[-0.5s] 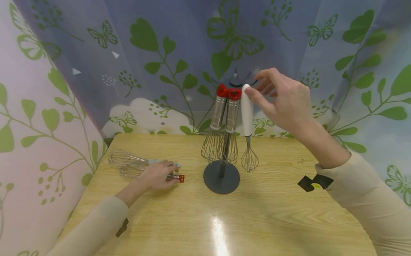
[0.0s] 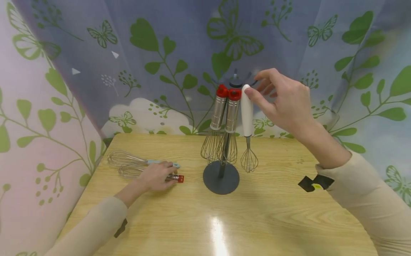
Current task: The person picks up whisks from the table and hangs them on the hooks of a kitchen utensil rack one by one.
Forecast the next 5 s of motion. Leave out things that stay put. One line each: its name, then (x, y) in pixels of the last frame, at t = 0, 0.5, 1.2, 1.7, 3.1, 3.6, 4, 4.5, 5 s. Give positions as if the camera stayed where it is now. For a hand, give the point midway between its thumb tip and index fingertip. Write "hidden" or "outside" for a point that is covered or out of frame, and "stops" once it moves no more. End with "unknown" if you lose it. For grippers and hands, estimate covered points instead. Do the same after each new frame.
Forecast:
steel whisk with red cap: (153, 175) (152, 177) (152, 178) (152, 179) (162, 172) (164, 170) (167, 168) (170, 164) (176, 160)
left hand: (179, 175) (177, 178) (178, 178) (179, 178) (185, 165) (187, 161) (188, 159) (191, 154) (192, 149)

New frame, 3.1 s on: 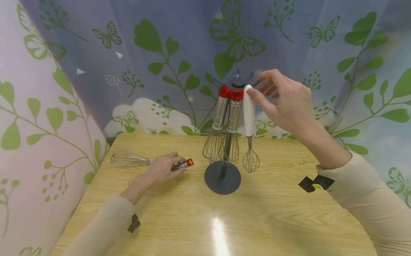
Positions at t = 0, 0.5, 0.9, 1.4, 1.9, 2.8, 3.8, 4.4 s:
steel whisk with red cap: (164, 171) (167, 169) (169, 167) (173, 163) (178, 159) (182, 156) (188, 143) (191, 136)
left hand: (187, 165) (189, 160) (190, 158) (193, 154) (194, 149) (197, 140) (200, 126) (204, 119)

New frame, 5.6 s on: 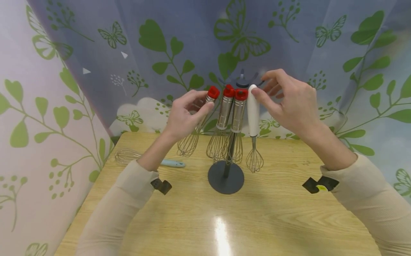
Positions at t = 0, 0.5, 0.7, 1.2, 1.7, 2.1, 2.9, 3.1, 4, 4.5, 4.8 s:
steel whisk with red cap: (199, 122) (200, 115) (201, 114) (202, 111) (205, 111) (208, 112) (213, 112) (214, 112) (218, 115) stops
left hand: (212, 102) (212, 94) (213, 92) (215, 90) (217, 92) (220, 93) (221, 94) (222, 95) (221, 91) (222, 85) (223, 85)

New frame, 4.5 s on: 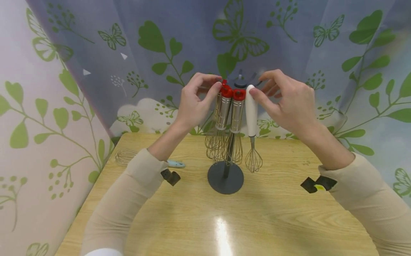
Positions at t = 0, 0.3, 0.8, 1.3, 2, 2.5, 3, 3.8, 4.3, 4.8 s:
steel whisk with red cap: (216, 117) (217, 117) (215, 117) (211, 117) (211, 122) (211, 124) (213, 127) stops
left hand: (220, 85) (221, 85) (219, 85) (215, 87) (213, 92) (214, 94) (216, 97) (214, 98) (199, 107) (191, 122)
right hand: (254, 88) (255, 88) (254, 86) (251, 84) (250, 84) (249, 81) stops

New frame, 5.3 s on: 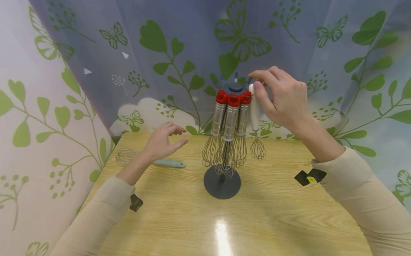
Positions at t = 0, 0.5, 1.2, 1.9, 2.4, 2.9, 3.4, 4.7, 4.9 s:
left hand: (188, 136) (185, 149) (181, 158) (179, 163) (177, 163) (177, 164) (178, 162) (181, 155) (181, 153)

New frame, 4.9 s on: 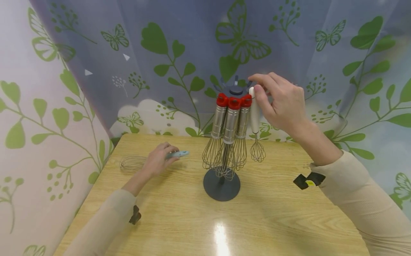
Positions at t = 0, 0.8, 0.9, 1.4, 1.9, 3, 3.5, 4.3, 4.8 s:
whisk with light blue handle: (155, 159) (160, 156) (161, 155) (165, 152) (172, 149) (185, 146) (188, 144) (193, 139) (195, 134)
left hand: (181, 154) (184, 148) (184, 148) (185, 143) (189, 141) (194, 130) (197, 126) (200, 121) (203, 115)

